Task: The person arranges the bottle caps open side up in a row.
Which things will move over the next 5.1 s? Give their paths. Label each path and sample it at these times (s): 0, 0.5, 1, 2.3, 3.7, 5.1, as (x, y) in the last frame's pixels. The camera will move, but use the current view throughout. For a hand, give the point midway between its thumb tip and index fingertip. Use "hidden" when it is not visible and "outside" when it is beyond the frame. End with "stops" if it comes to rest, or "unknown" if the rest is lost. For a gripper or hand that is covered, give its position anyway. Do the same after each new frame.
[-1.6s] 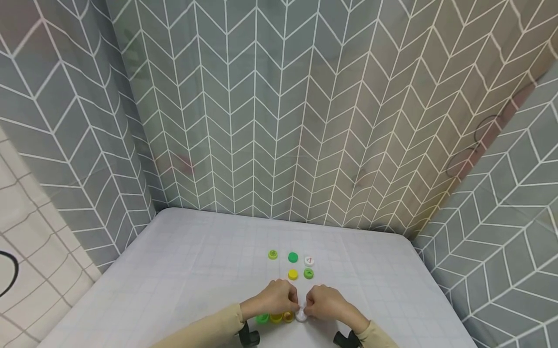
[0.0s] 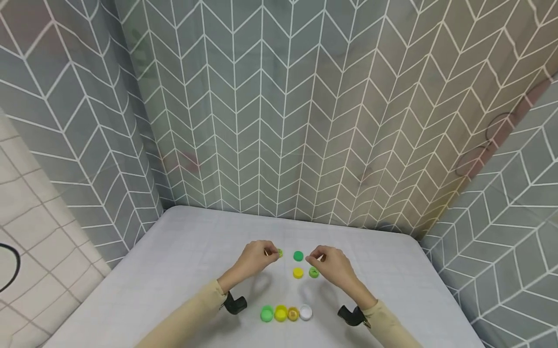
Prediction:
lime green bottle cap: (279, 253) (279, 253) (279, 253) (275, 253) (277, 239) (278, 244)
left hand: (276, 258) (267, 248) (266, 244) (268, 258) (272, 243) (271, 247)
right hand: (307, 262) (303, 253) (286, 243) (275, 257) (276, 243) (280, 245)

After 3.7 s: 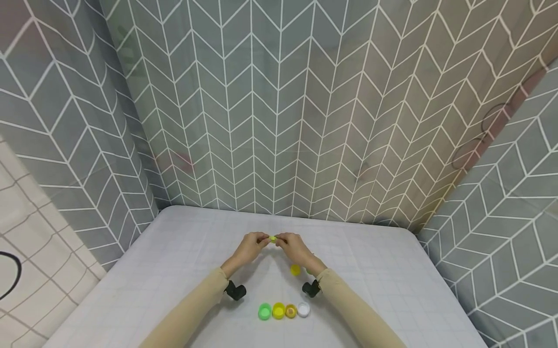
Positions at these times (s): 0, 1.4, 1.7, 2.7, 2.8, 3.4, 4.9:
lime green bottle cap: (273, 238) (274, 242) (280, 242) (313, 272) (316, 279) (322, 302) (318, 310)
left hand: (268, 241) (268, 246) (274, 246) (307, 274) (309, 279) (317, 302) (314, 308)
right hand: (272, 242) (277, 243) (282, 244) (316, 275) (318, 281) (328, 305) (322, 311)

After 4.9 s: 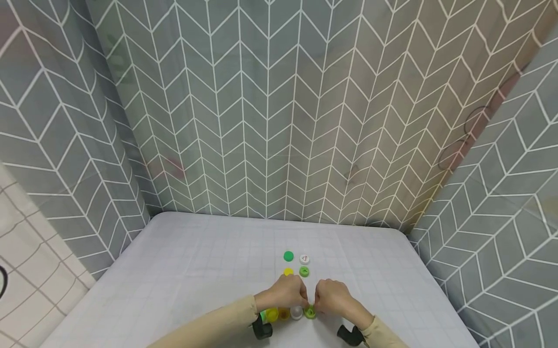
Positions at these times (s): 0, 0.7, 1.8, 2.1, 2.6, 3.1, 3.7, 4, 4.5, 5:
yellow bottle cap: (288, 272) (288, 272) (288, 272) (288, 272) (288, 272) (288, 272) (288, 272) (288, 271) (289, 266) (289, 253)
left hand: (307, 310) (294, 287) (280, 257) (280, 257) (281, 266) (284, 272) (284, 277) (285, 277) (285, 271) (287, 259)
right hand: (315, 313) (310, 288) (305, 256) (301, 255) (293, 265) (292, 274) (290, 278) (289, 277) (290, 272) (290, 257)

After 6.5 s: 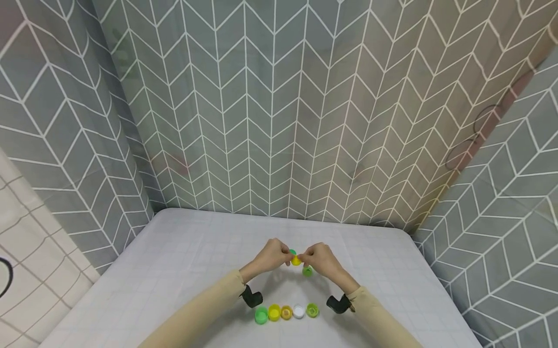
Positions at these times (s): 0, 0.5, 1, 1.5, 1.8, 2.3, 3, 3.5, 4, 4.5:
yellow bottle cap: (296, 260) (304, 265) (318, 272) (331, 287) (328, 298) (324, 309) stops
left hand: (291, 262) (299, 267) (312, 274) (324, 288) (323, 298) (320, 308) (318, 309) (317, 308) (310, 290) (298, 272)
right hand: (298, 262) (308, 268) (322, 276) (335, 290) (334, 300) (330, 311) (327, 311) (326, 311) (318, 286) (313, 269)

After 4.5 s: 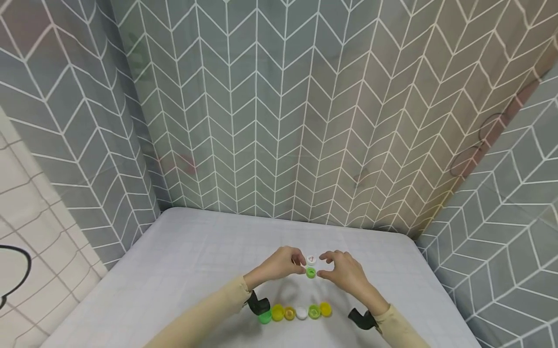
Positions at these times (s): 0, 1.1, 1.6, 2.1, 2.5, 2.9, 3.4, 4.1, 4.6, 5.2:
light green bottle cap: (310, 273) (310, 273) (311, 271) (310, 272) (309, 273) (310, 271) (309, 266) (308, 258) (306, 270) (308, 272)
right hand: (318, 270) (317, 266) (315, 275) (310, 278) (310, 280) (310, 277) (309, 270) (308, 261) (309, 272) (311, 275)

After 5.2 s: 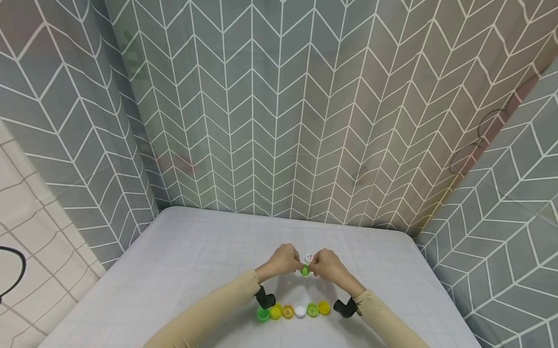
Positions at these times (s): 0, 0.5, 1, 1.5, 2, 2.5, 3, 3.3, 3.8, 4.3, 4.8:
light green bottle cap: (305, 271) (309, 270) (326, 270) (338, 281) (336, 297) (334, 306) stops
left hand: (299, 272) (304, 271) (321, 272) (333, 282) (332, 298) (329, 305) (331, 304) (330, 301) (321, 284) (312, 274) (306, 261)
right hand: (309, 274) (315, 274) (331, 275) (345, 287) (343, 303) (341, 310) (341, 309) (339, 307) (333, 289) (327, 273) (321, 261)

